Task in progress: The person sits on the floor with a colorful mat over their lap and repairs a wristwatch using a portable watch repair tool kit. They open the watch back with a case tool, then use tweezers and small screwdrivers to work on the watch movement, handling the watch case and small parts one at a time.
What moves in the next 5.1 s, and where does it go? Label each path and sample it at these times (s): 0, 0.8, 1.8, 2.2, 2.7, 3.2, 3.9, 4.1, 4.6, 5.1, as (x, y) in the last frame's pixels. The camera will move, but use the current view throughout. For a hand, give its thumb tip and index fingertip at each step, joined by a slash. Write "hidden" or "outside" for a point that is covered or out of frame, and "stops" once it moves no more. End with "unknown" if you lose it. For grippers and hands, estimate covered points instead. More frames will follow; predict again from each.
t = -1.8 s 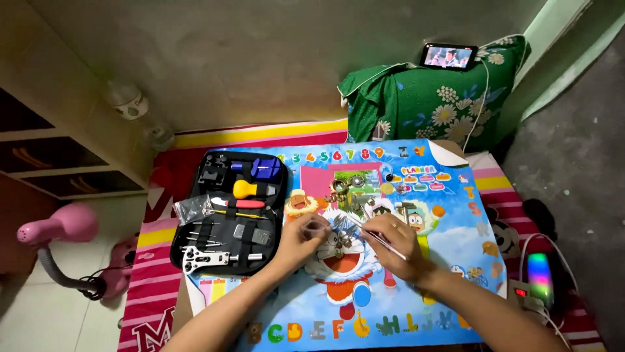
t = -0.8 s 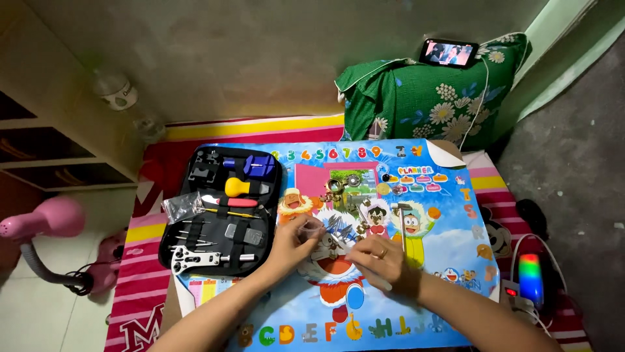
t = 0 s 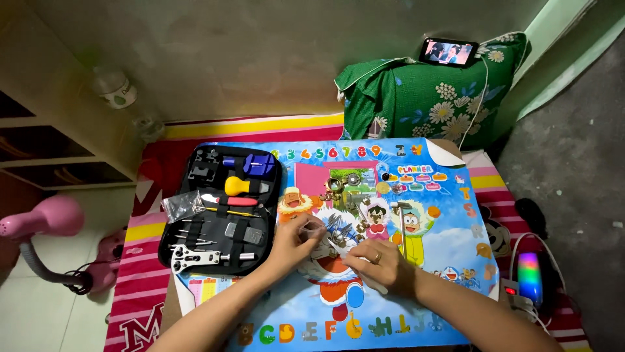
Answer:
metal tweezers: (353, 266) (382, 236) (384, 239) (378, 241) (372, 244) (369, 247) (369, 246) (371, 245) (377, 228) (368, 232)
right hand: (351, 267)/(346, 262) (365, 227)/(364, 223) (365, 234)/(364, 228) (360, 233)/(358, 229) (357, 234)/(355, 231) (354, 238)/(353, 236) (354, 238)/(352, 235) (353, 237)/(353, 234) (362, 223)/(358, 225) (353, 225)/(355, 225)

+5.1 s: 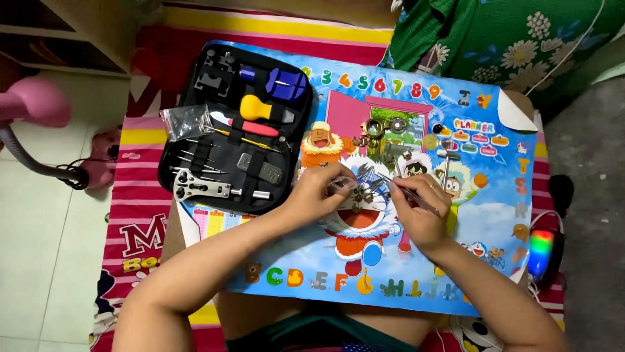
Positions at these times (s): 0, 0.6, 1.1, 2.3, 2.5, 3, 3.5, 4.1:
metal tweezers: (408, 194) (411, 200) (411, 222) (418, 204) (414, 192) (422, 214) (415, 196) (405, 200)
right hand: (391, 182)/(393, 182) (395, 188)/(393, 190) (388, 210)/(387, 210) (404, 197)/(399, 196) (399, 187)/(398, 186) (400, 203)/(396, 201) (390, 188)/(391, 187) (383, 189)/(383, 191)

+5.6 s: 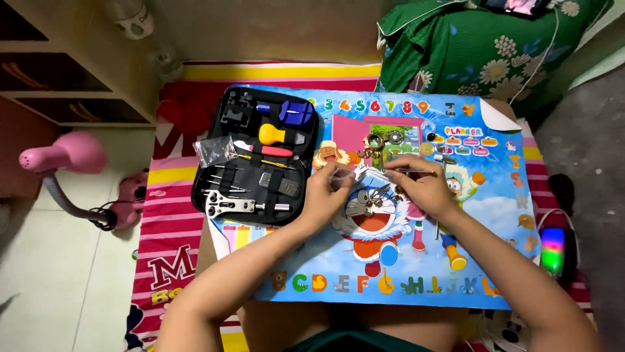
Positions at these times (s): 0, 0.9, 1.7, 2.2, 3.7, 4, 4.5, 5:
metal tweezers: (404, 171) (410, 157) (410, 176) (410, 178) (405, 177) (407, 181) (406, 183) (404, 185)
left hand: (355, 178)/(355, 174) (356, 178)/(354, 175) (354, 179)/(353, 176) (356, 182)/(355, 179) (358, 189)/(358, 181) stops
right hand: (383, 174)/(382, 167) (382, 166)/(378, 158) (391, 182)/(390, 178) (393, 183)/(391, 182) (385, 177)/(384, 172) (388, 185)/(389, 182) (390, 187)/(387, 187) (388, 187)/(385, 188)

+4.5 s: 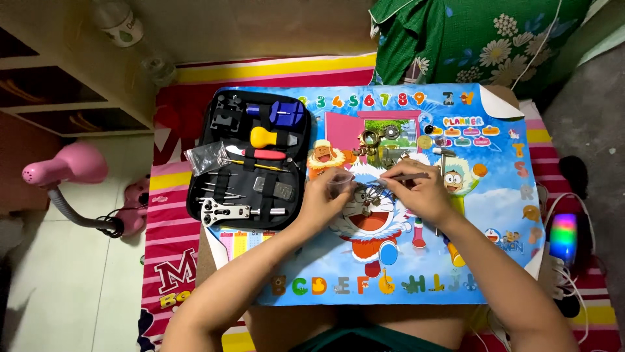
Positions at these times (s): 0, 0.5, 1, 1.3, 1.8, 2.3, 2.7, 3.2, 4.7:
metal tweezers: (400, 177) (398, 180) (410, 194) (412, 187) (419, 175) (393, 187) (398, 185) (400, 183) (414, 179)
left hand: (351, 190)/(353, 178) (354, 190)/(354, 179) (355, 191)/(355, 183) (354, 191)/(355, 182) (354, 190)/(354, 181) (352, 183)/(341, 169) (349, 183)/(341, 173) (350, 183)/(343, 174) (352, 189)/(349, 179)
right hand: (385, 182)/(381, 182) (382, 182)/(379, 184) (386, 189)/(384, 190) (388, 183)/(386, 181) (397, 173)/(395, 173) (377, 186)/(373, 186) (379, 184)/(376, 184) (381, 182)/(378, 181) (393, 177)/(391, 174)

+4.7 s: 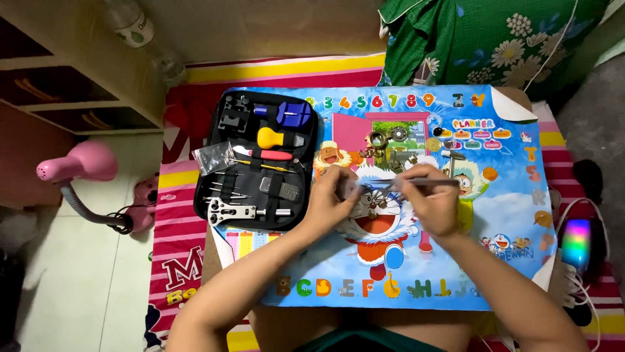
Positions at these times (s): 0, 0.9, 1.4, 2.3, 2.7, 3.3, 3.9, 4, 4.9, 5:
metal tweezers: (422, 182) (396, 201) (400, 188) (416, 188) (411, 189) (398, 185) (416, 187) (423, 181) (416, 196) (400, 193)
right hand: (400, 180)/(398, 177) (377, 200)/(378, 198) (384, 186)/(380, 185) (395, 183)/(391, 181) (390, 185)/(389, 184) (382, 187)/(379, 184) (393, 185)/(392, 183) (399, 178)/(399, 178) (395, 194)/(396, 195) (380, 191)/(380, 191)

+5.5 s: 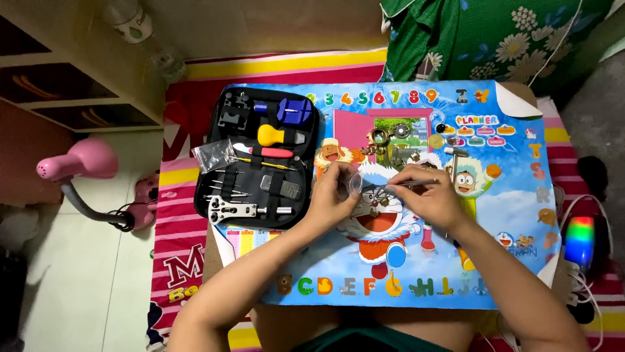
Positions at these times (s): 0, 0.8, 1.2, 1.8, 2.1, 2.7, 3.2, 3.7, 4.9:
metal tweezers: (408, 183) (408, 190) (417, 176) (414, 175) (411, 181) (421, 181) (426, 183) (408, 186) (411, 184)
left hand: (358, 193)/(355, 174) (359, 192)/(356, 175) (356, 188)/(352, 172) (363, 194)/(364, 163) (360, 198)/(369, 161) (360, 196)/(364, 172) stops
right hand: (393, 190)/(388, 188) (388, 188)/(385, 186) (395, 174)/(396, 172) (400, 173)/(401, 173) (395, 175)/(392, 175) (401, 173)/(399, 173) (401, 179)/(399, 177) (388, 191)/(384, 189) (398, 189)/(392, 185)

